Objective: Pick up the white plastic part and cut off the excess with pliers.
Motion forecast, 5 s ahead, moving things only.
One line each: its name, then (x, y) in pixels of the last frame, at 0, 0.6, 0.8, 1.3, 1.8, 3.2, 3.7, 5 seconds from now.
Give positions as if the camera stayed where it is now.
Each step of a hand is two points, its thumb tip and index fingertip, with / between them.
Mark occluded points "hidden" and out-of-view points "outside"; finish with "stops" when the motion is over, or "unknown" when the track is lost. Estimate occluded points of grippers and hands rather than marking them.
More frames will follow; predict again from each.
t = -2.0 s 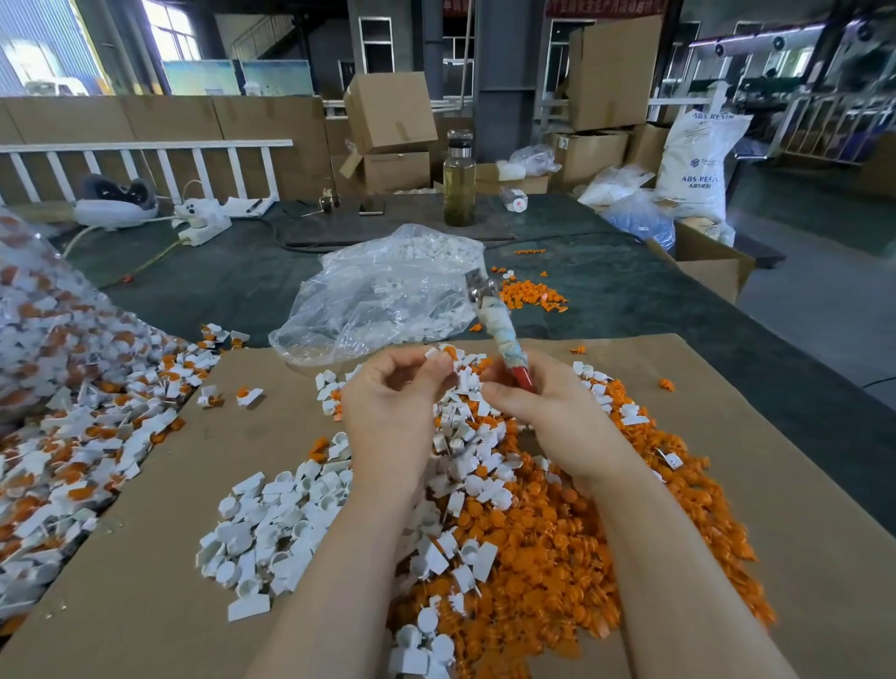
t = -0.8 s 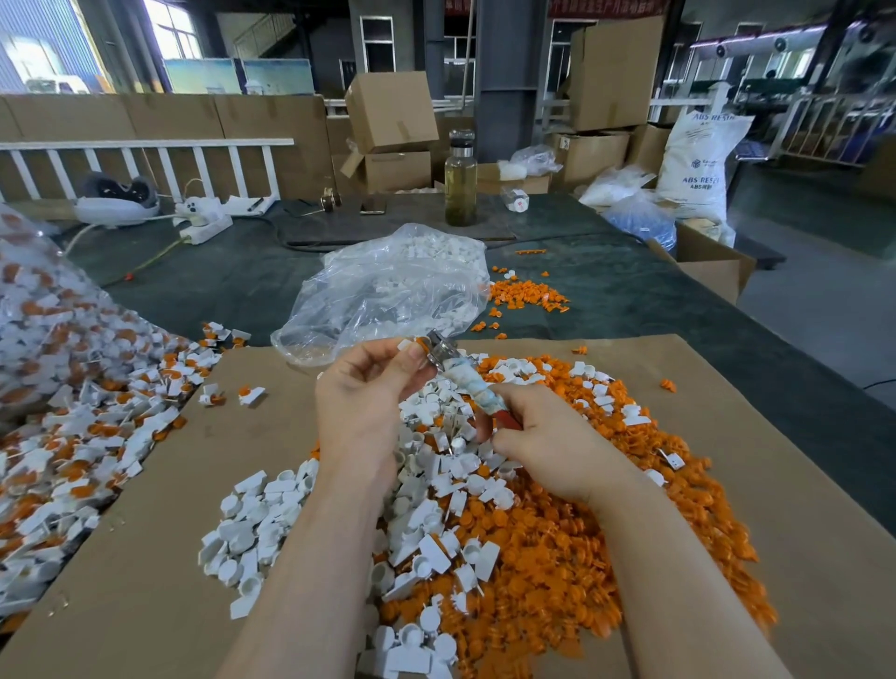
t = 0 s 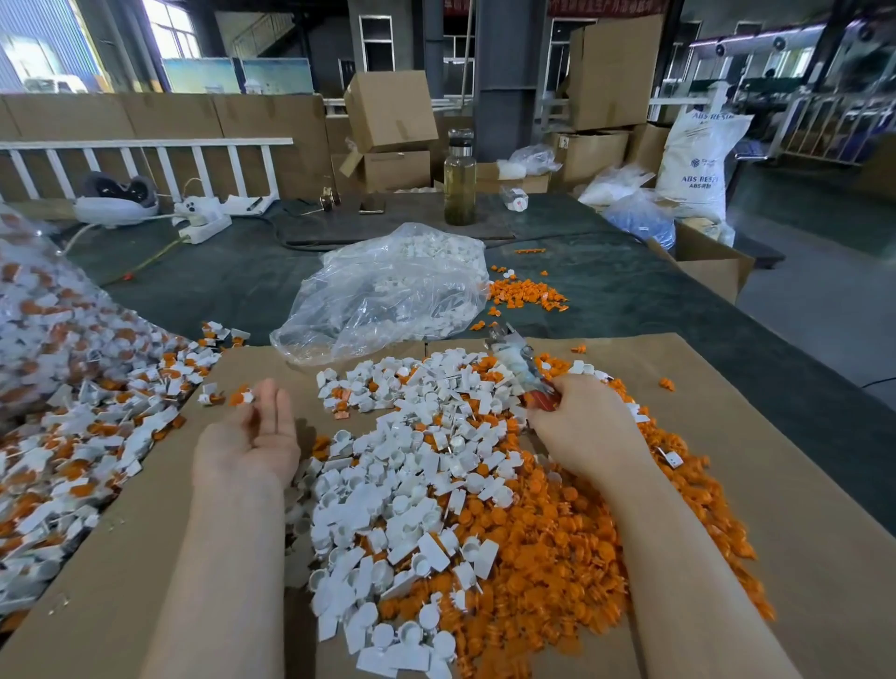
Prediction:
pliers with taped red handles: (518, 364) (491, 398) (491, 400) (506, 369) (524, 313) (502, 308) stops
white and orange plastic part: (329, 367) (282, 383) stops
white and orange plastic part: hidden hidden hidden hidden (446, 376) (475, 357) (478, 360) (460, 351)
left hand: (254, 400)/(257, 391) (395, 416)/(391, 430) (389, 423)/(407, 425) (410, 422)/(408, 415) (455, 386)/(457, 369) (485, 360)/(486, 349) (480, 368)/(486, 356) (465, 355)/(461, 351)
right hand: (531, 398)/(540, 417) (518, 426)/(532, 430) (514, 427)/(527, 430) (511, 419)/(517, 417) (495, 372)/(496, 365) (487, 362)/(496, 354) (486, 364)/(491, 355) (476, 353)/(479, 361)

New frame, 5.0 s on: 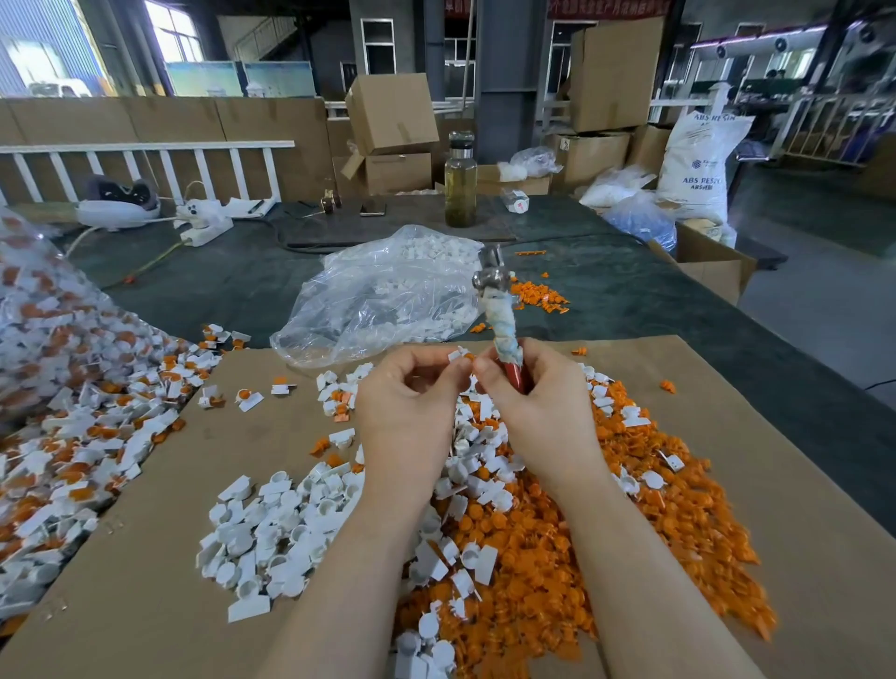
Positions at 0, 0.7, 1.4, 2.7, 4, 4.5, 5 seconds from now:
pliers with taped red handles: (500, 311) (490, 326) (465, 372) (508, 371) (484, 406) (503, 337) (513, 310)
white and orange plastic part: (459, 354) (437, 348) (408, 338) (244, 394) (232, 411) stops
white and orange plastic part: hidden hidden hidden hidden (426, 375) (436, 370) (451, 362)
left hand: (464, 358)/(459, 354) (440, 354)/(435, 349) (416, 346)/(410, 340) (265, 396)/(271, 385) (417, 382)/(421, 367) (449, 382)/(440, 365) (461, 370)/(448, 367)
right hand: (475, 356)/(478, 364) (470, 388)/(476, 391) (461, 436)/(462, 425) (516, 406)/(532, 418) (509, 432)/(524, 434) (496, 395)/(504, 398) (483, 362)/(490, 364)

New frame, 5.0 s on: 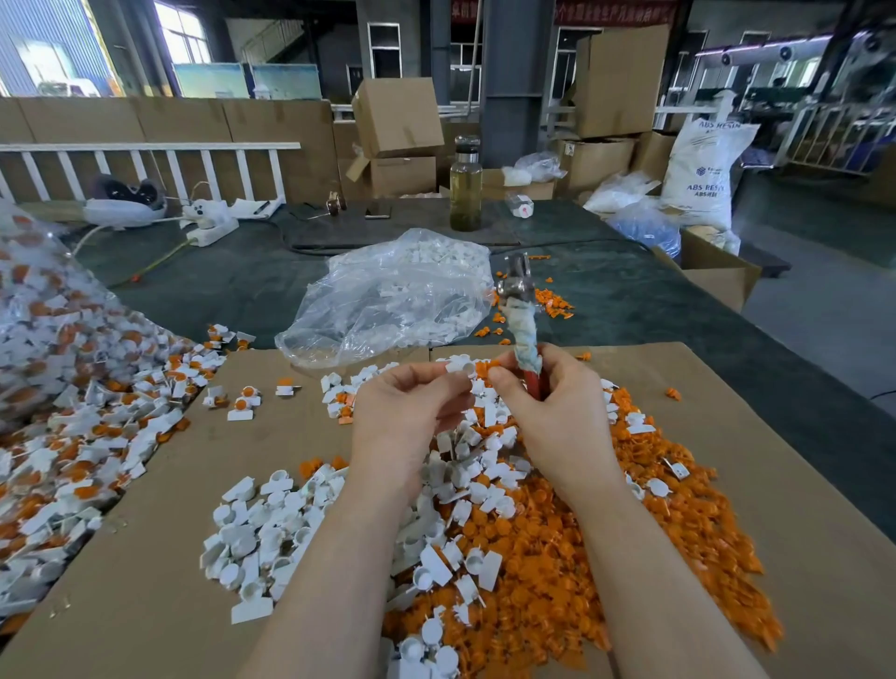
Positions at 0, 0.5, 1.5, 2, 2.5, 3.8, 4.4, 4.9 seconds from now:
pliers with taped red handles: (521, 316) (506, 321) (492, 330) (499, 332) (472, 376) (500, 327) (463, 383) (460, 384)
white and orange plastic part: (458, 367) (473, 364) (476, 370) (451, 364) (419, 353) (462, 367) (412, 350) (410, 352)
left hand: (467, 375)/(455, 372) (477, 368)/(471, 363) (482, 375)/(485, 372) (457, 369)/(450, 365) (427, 359)/(418, 355) (459, 369)/(453, 366) (417, 358)/(410, 353) (417, 360)/(409, 355)
right hand: (490, 367)/(497, 369) (483, 368)/(501, 365) (483, 376)/(488, 369) (481, 394)/(480, 388) (472, 441)/(470, 429) (470, 375)/(476, 387) (460, 447)/(464, 440) (483, 445)/(461, 447)

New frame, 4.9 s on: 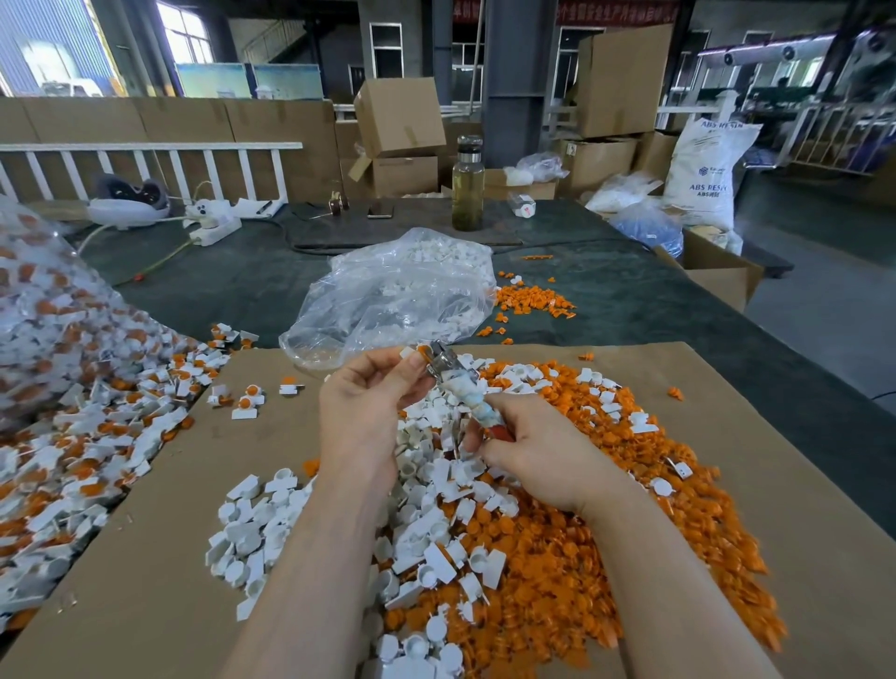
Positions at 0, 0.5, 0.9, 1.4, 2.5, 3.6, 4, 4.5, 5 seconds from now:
pliers with taped red handles: (463, 384) (514, 368) (537, 386) (516, 403) (511, 388) (508, 349) (530, 321) stops
white and orange plastic part: (414, 351) (284, 395) (277, 398) (269, 403) stops
white and orange plastic part: hidden hidden hidden hidden hidden hidden (449, 375) (473, 373) (480, 368)
left hand: (420, 360)/(413, 355) (289, 401)/(297, 388) (270, 394)/(272, 384) (353, 430)/(368, 398) (384, 423)/(389, 422) (389, 414)/(383, 415) (457, 377)/(448, 370) (489, 381)/(476, 371) (497, 379)/(482, 367)
right hand: (486, 444)/(464, 446) (523, 410)/(533, 421) (558, 428)/(565, 429) (540, 436)/(550, 432) (519, 413)/(538, 402) (503, 388)/(508, 389) (496, 368)/(499, 374) (499, 363)/(501, 365) (500, 363)/(508, 360)

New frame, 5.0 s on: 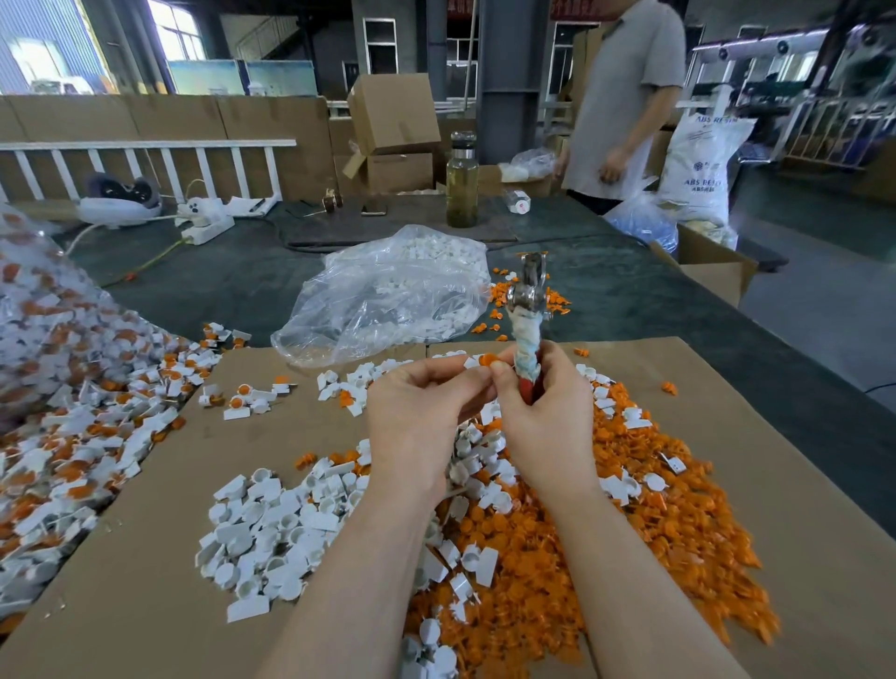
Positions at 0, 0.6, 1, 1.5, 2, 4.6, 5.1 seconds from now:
pliers with taped red handles: (526, 321) (521, 319) (520, 320) (519, 320) (488, 329) (553, 384) (534, 390)
white and orange plastic part: (472, 364) (473, 361) (473, 362) (474, 362) (450, 359) (238, 436) (238, 436)
left hand: (489, 375)/(475, 364) (484, 367)/(474, 355) (480, 367)/(475, 355) (482, 367)/(477, 354) (455, 357)/(451, 354) (354, 371)/(347, 365) (419, 427)/(423, 414)
right hand: (493, 359)/(500, 356) (487, 362)/(493, 359) (487, 363)/(495, 360) (485, 361)/(492, 360) (472, 389)/(469, 377) (565, 421)/(581, 426) (555, 422)/(568, 422)

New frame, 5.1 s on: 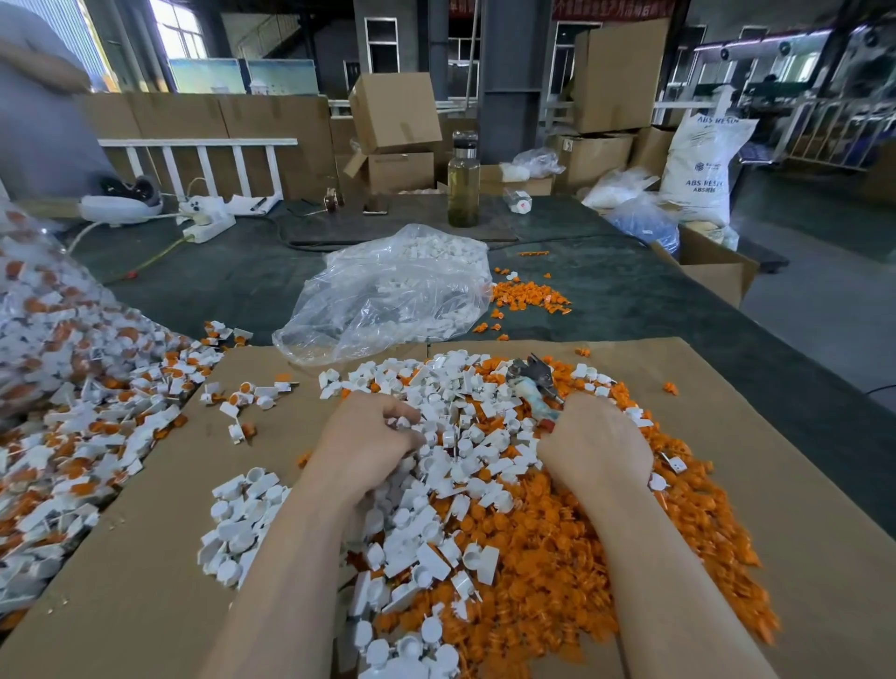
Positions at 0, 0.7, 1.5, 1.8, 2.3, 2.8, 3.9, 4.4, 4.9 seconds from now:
pliers with taped red handles: (535, 389) (533, 337) (509, 329) (496, 337) (504, 325) (515, 321) (502, 327) (501, 337) (479, 378)
white and orange plastic part: hidden (439, 367) (454, 373) (462, 373) (465, 378) (469, 373) (472, 379) (442, 368) (425, 356)
left hand: (420, 426)/(424, 413) (429, 375)/(448, 367) (454, 359)/(460, 369) (467, 374)/(465, 366) (471, 379)/(470, 376) (475, 376)/(474, 374) (480, 377)/(475, 381) (452, 373)/(445, 370) (433, 362)/(426, 356)
right hand: (556, 421)/(569, 421) (508, 374)/(521, 383) (489, 378)/(487, 365) (484, 386)/(485, 371) (488, 379)/(498, 370) (491, 369)/(505, 358) (482, 372)/(494, 360) (486, 385)/(486, 373) (478, 427)/(477, 410)

